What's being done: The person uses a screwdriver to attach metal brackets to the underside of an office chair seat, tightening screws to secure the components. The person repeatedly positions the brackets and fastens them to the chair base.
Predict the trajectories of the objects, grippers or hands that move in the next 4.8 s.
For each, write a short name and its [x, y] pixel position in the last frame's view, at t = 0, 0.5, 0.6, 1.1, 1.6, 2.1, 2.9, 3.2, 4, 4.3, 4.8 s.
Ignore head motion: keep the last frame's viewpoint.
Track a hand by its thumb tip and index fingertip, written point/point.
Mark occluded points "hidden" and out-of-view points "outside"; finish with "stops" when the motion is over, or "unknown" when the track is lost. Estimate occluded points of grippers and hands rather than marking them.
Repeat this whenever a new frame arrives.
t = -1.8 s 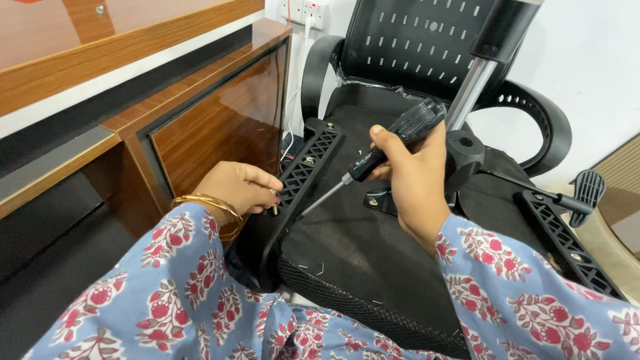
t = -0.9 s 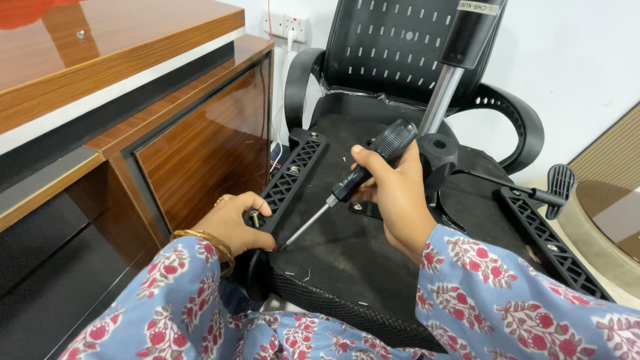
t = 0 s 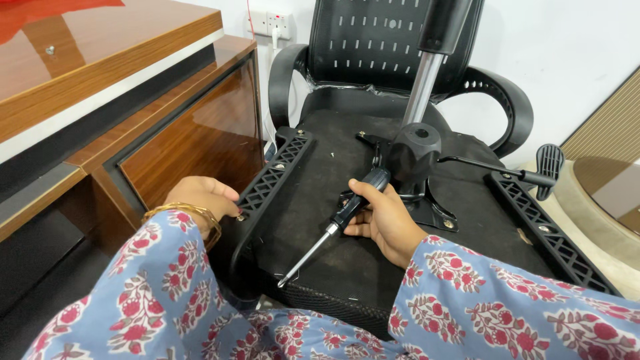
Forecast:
black-handled screwdriver: [342, 218] [342, 220] [342, 220] [342, 222] [342, 221] [343, 220] [344, 222] [344, 222] [320, 162] [313, 157] [304, 147]
left hand: [237, 213]/[234, 201] [230, 215]/[230, 197] [228, 218]/[229, 201] [246, 219]/[241, 210] [233, 218]/[229, 196] [239, 217]/[237, 200] [242, 221]/[231, 198] [242, 218]/[234, 197] [245, 214]/[241, 212] [231, 206]/[232, 207] [234, 216]/[236, 213]
right hand: [354, 183]/[359, 188] [354, 185]/[361, 191] [354, 186]/[361, 191] [352, 188]/[359, 192] [352, 187]/[359, 193] [353, 187]/[360, 193] [352, 187]/[359, 193] [356, 188]/[363, 193] [330, 127]/[345, 128] [320, 123]/[336, 123] [305, 116]/[329, 104]

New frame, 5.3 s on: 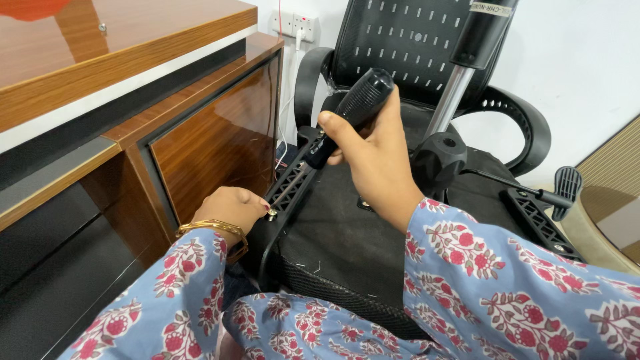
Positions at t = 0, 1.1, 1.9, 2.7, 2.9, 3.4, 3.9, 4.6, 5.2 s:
black-handled screwdriver: [326, 146] [289, 143] [300, 135] [296, 134] [298, 135] [294, 134] [298, 136] [329, 140] [359, 220]
left hand: [252, 214]/[254, 209] [294, 178]/[289, 152] [289, 153]/[291, 146] [299, 154]/[288, 143] [296, 158]/[298, 151] [287, 159]/[290, 147] [292, 160]/[298, 149] [279, 174]/[282, 163] [269, 220]/[256, 219]
right hand: [326, 116]/[353, 93] [276, 128]/[317, 71] [308, 96]/[312, 76] [290, 119]/[306, 101] [298, 113]/[301, 77] [301, 129]/[303, 96] [301, 127]/[305, 98] [331, 110]/[338, 122] [346, 185]/[352, 201]

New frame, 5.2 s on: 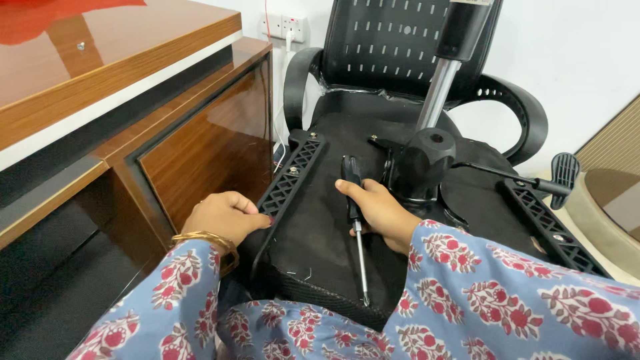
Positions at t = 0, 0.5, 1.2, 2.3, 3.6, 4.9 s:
small metal screw: [270, 221] [264, 225] [257, 229] hidden hidden hidden
black lattice armrest bracket: [281, 193] [281, 193] [281, 193] [296, 174] [295, 180] [289, 184]
left hand: [266, 223]/[253, 223] [259, 223]/[255, 222] [256, 227]/[244, 210] [303, 173]/[278, 171] [295, 174]/[277, 176] [278, 169]/[275, 172]

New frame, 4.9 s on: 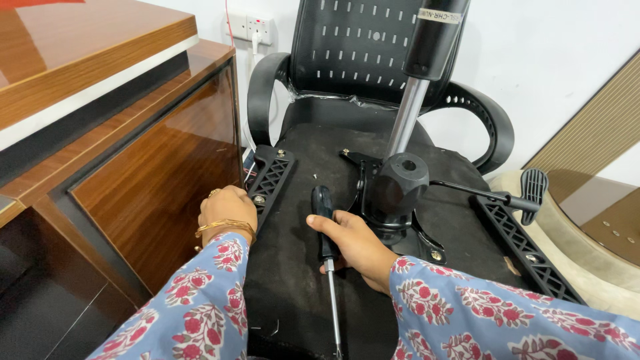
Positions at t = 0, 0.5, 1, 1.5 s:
left hand: [247, 190]/[244, 192] [276, 198]/[248, 195] [266, 195]/[249, 196] [271, 196]/[247, 196]

